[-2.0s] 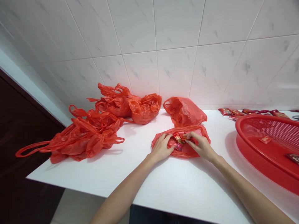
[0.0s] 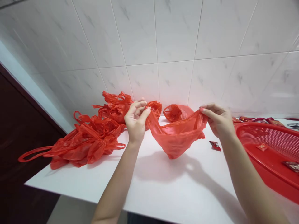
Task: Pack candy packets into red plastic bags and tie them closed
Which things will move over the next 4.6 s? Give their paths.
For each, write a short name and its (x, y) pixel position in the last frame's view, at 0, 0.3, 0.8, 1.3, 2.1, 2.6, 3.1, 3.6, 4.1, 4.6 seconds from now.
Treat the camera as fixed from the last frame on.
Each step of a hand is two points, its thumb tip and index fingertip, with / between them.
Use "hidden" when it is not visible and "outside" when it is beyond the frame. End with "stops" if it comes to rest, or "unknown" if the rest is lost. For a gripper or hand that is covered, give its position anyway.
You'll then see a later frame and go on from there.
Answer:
red plastic bag with candy packets: (177, 136) (175, 142) (176, 144) (175, 145) (172, 144) (172, 138) (173, 137) (177, 141) (175, 139) (173, 145)
left hand: (150, 108)/(146, 104) (174, 122)/(176, 115) (175, 117)/(175, 119) (175, 118)/(171, 126) (178, 118)/(176, 122) (169, 114)/(169, 113) (146, 110)/(146, 106) (163, 123)/(158, 127) (164, 113)/(163, 118) (178, 127)/(181, 131)
right hand: (198, 111)/(198, 111) (186, 114)/(186, 115) (183, 124)/(182, 121) (184, 123)/(182, 121) (175, 132)/(172, 118) (179, 117)/(174, 121) (193, 108)/(196, 119) (195, 108)/(193, 115) (186, 112)/(186, 116) (172, 124)/(178, 133)

